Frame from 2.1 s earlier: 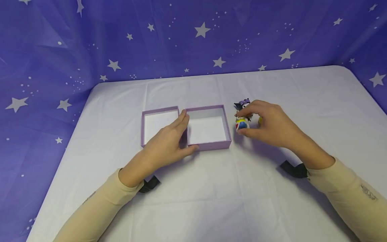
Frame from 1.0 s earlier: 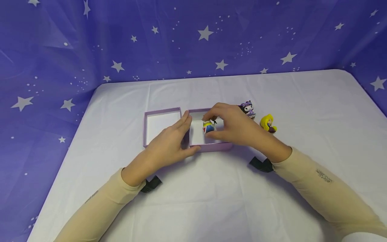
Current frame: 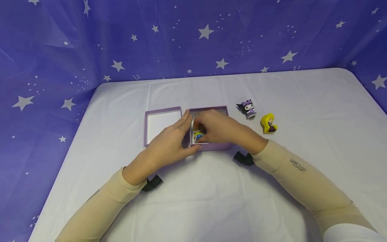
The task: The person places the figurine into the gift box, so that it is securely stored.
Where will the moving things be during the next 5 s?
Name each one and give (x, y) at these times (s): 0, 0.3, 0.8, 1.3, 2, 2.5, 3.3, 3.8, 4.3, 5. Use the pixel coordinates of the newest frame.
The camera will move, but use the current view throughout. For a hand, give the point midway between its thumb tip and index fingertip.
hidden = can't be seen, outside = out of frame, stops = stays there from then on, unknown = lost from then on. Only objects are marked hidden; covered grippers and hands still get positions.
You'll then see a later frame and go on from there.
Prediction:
black and purple Kuromi figurine: (248, 109) (248, 109) (248, 109) (248, 109) (249, 109) (248, 108) (233, 107) (219, 118) (209, 123) (208, 126)
right hand: (196, 139) (196, 139) (210, 120) (248, 100) (249, 109) (249, 108) (234, 107) (219, 118) (209, 125) (208, 128)

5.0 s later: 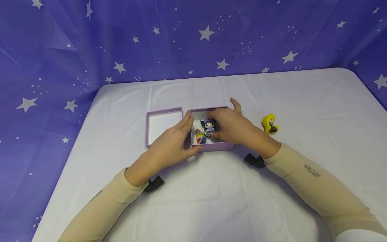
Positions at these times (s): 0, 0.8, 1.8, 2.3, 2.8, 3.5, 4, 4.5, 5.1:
yellow-haired princess figurine: (270, 124) hidden (270, 124) (265, 125) (254, 120) (228, 124) (222, 129) stops
right hand: (209, 129) (234, 111) (271, 123) (264, 125) (251, 121) (225, 124) (219, 131) (221, 137) (216, 135)

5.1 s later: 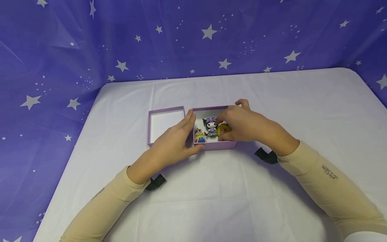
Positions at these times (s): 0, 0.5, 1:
left hand: (198, 130) (174, 113) (152, 126)
right hand: (218, 133) (185, 120) (168, 124)

